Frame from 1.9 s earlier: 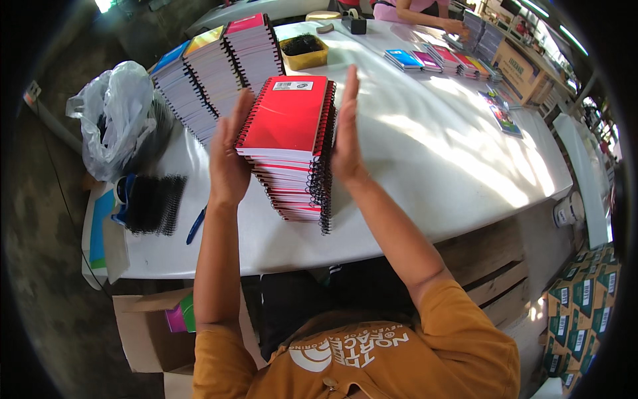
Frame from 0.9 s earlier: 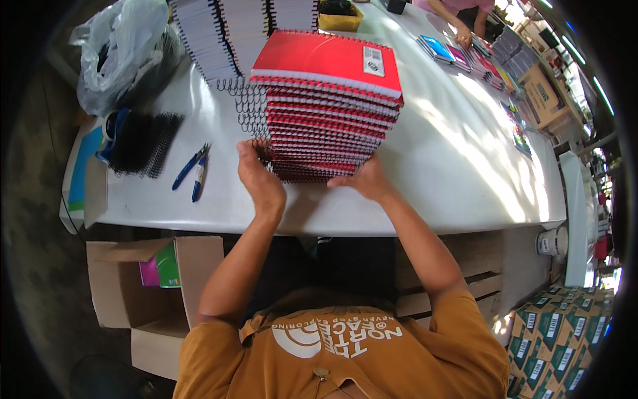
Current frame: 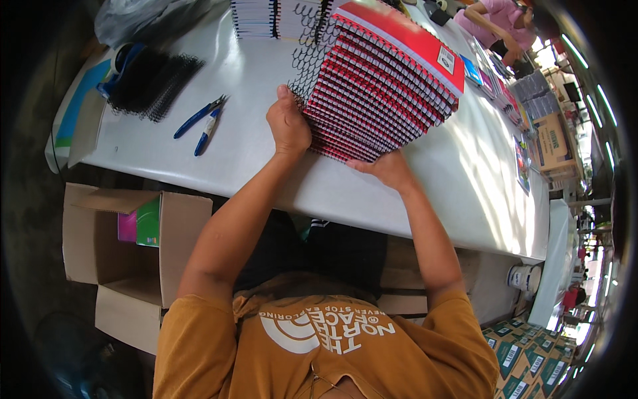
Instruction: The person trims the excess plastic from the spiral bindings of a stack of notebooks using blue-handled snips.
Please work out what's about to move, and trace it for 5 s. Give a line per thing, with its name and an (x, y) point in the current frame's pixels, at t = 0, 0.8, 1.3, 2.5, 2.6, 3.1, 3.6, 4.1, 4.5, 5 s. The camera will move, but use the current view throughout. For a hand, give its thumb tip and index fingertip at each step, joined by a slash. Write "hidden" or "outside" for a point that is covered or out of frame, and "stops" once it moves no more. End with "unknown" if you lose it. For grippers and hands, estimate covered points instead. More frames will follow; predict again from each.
stack of red spiral notebooks: (377, 88) (344, 96) stops
blue-handled snips: (205, 122) (243, 155) (296, 178) (291, 175) (290, 178) (288, 179) (290, 168) (289, 168) (292, 165) (280, 166)
bunch of black coil offcuts: hidden hidden hidden (306, 122) (304, 124) (299, 123) (307, 115) (306, 113) (308, 103) (307, 99)
left hand: (277, 88)/(295, 114) (254, 140)/(270, 143) (299, 157)/(328, 168) (296, 154)/(323, 176) (296, 154)/(324, 176) (293, 155)/(322, 178) (294, 146)/(322, 167) (292, 148)/(324, 170) (293, 142)/(325, 164) (281, 143)/(319, 163)
right hand: (348, 165)/(362, 127) (272, 103)/(264, 80) (298, 137)/(297, 127) (301, 130)/(296, 129) (299, 132)/(292, 130) (297, 132)/(292, 126) (303, 124)/(296, 126) (301, 122)/(294, 123) (302, 111)/(294, 115) (304, 107)/(293, 111)

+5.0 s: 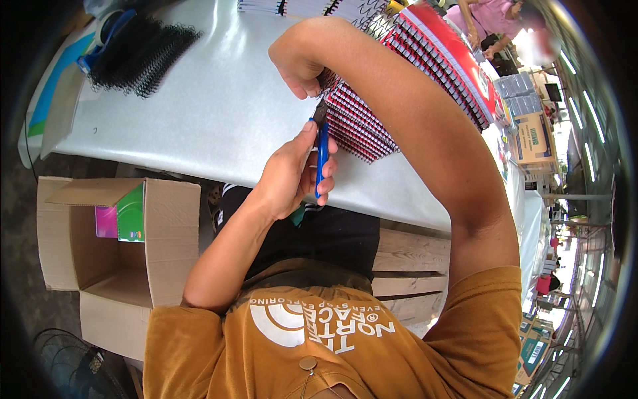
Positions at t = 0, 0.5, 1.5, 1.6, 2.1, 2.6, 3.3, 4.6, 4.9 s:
blue-handled snips: (320, 148) (326, 153) (336, 144) (339, 138) (346, 136) (342, 128) (348, 129) (352, 120) (358, 111)
bunch of black coil offcuts: (325, 80) (324, 77) (337, 64) (337, 63) (340, 53) (343, 47) (346, 39) (355, 46) (354, 46)
left hand: (301, 123)/(342, 147) (316, 129)/(344, 153) (318, 114)/(354, 143) (326, 103)/(362, 133) (332, 100)/(370, 129) (323, 95)/(360, 124) (334, 93)/(375, 121) (332, 83)/(375, 122) (340, 68)/(386, 103)
right hand: (322, 87)/(307, 90) (324, 77)/(312, 81) (334, 84)/(349, 72) (339, 84)/(351, 72) (348, 73)/(349, 65) (345, 68)/(347, 65) (350, 55)/(355, 49) (347, 47)/(339, 39) (343, 47)/(342, 39)

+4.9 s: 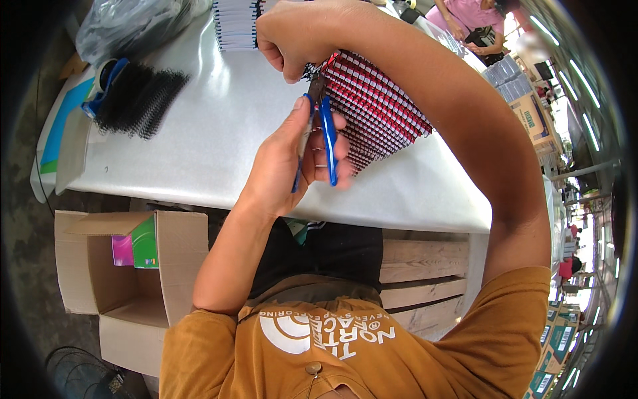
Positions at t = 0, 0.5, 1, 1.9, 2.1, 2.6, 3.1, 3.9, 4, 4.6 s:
blue-handled snips: (319, 130) (329, 136) (344, 126) (360, 116) (364, 117) (356, 132) (345, 133) (299, 93) (290, 86) (250, 56)
bunch of black coil offcuts: (310, 71) (304, 69) (305, 67) (297, 62) (293, 57) (288, 31) (278, 45) (185, 140) (210, 175) hidden
left hand: (296, 95)/(344, 117) (283, 104)/(343, 127) (308, 89)/(359, 113) (305, 70)/(367, 98) (289, 79)/(352, 107) (297, 87)/(359, 111) (285, 96)/(338, 115) (167, 139)/(211, 100) (180, 155)/(208, 127) unknown
right hand: (300, 75)/(298, 67) (292, 74)/(278, 65) (289, 68)/(280, 52) (272, 65)/(278, 48) (265, 62)/(274, 44) (255, 28)/(255, 27) (233, 53)/(236, 46) (175, 158)/(182, 130) (192, 182)/(196, 163) unknown

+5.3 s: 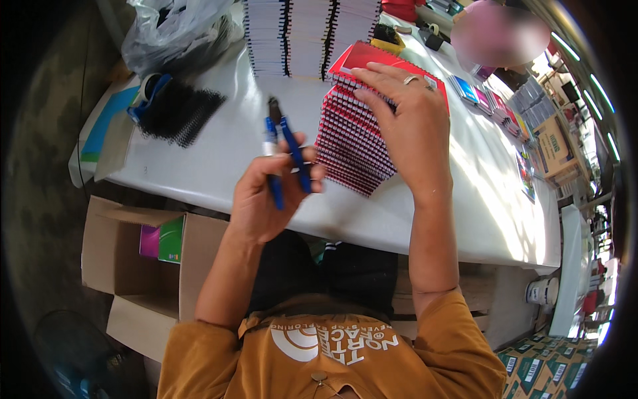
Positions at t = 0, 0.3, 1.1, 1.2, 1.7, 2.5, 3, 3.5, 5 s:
blue-handled snips: (283, 148) (324, 146) (323, 121) (322, 123) (309, 148) (308, 137) (302, 156) (303, 152) (305, 148)
left hand: (275, 149)/(307, 138) (301, 119)/(359, 126) (315, 120)/(319, 139) (324, 123)/(323, 141) (287, 120)/(338, 146) (318, 134)/(322, 147) (292, 124)/(340, 151) (286, 123)/(337, 149) (316, 153)/(321, 163)
right hand: (362, 91)/(360, 70) (366, 90)/(362, 80) (362, 100)/(363, 81) (362, 103)/(364, 81) (363, 104)/(365, 77) (363, 115)/(362, 77) (359, 117)/(355, 77) (360, 116)/(354, 79) (364, 123)/(356, 75)

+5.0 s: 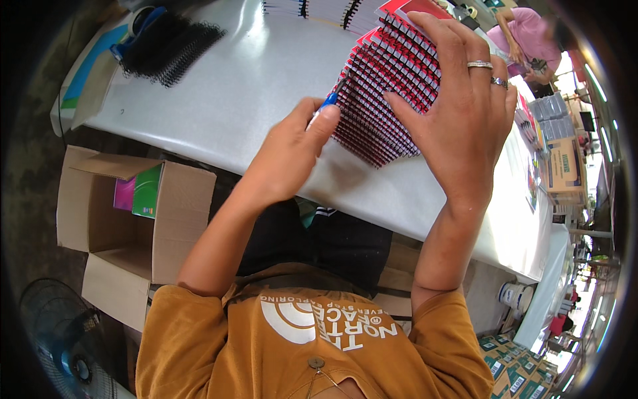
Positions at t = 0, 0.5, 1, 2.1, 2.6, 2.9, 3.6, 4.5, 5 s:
blue-handled snips: (332, 98) (317, 128) (325, 110) (311, 144) (309, 146) (316, 125) (309, 129) (310, 157) (311, 157)
left hand: (333, 107)/(333, 119) (307, 99)/(351, 125) (317, 114)/(333, 132) (299, 116)/(339, 136) (299, 119)/(336, 141) (312, 129)/(321, 146) (305, 134)/(308, 155) (291, 127)/(328, 152) (287, 129)/(328, 149)
right hand: (406, 83)/(417, 20) (410, 82)/(422, 18) (406, 88)/(422, 19) (408, 87)/(424, 20) (408, 87)/(420, 20) (407, 88)/(420, 21) (408, 88)/(424, 19) (403, 90)/(430, 31) (403, 99)/(437, 43)

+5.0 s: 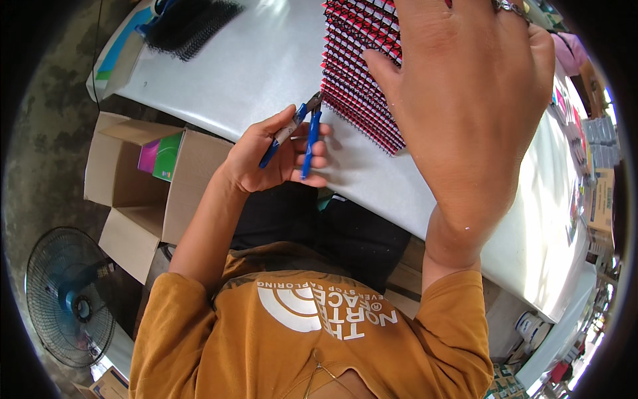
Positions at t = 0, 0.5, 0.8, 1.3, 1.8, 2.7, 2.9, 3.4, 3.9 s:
stack of red spiral notebooks: (371, 65) (371, 65) (371, 65) (371, 65) (371, 65) (371, 65) (371, 65) (371, 65) (427, 62)
blue-handled snips: (301, 132) (304, 134) (293, 133) (303, 133) (306, 133) (304, 136) (302, 133) (265, 82) (234, 60)
left hand: (289, 102)/(331, 126) (294, 103)/(334, 134) (293, 106)/(320, 139) (288, 103)/(330, 128) (291, 102)/(333, 129) (305, 108)/(310, 141) (295, 101)/(324, 135) (265, 97)/(256, 76) (356, 100)/(342, 78)
right hand: (399, 63)/outside (399, 64)/outside (395, 71)/outside (392, 79)/outside (385, 93)/(446, 1) (369, 115)/(457, 11) (365, 114)/(459, 5) unknown

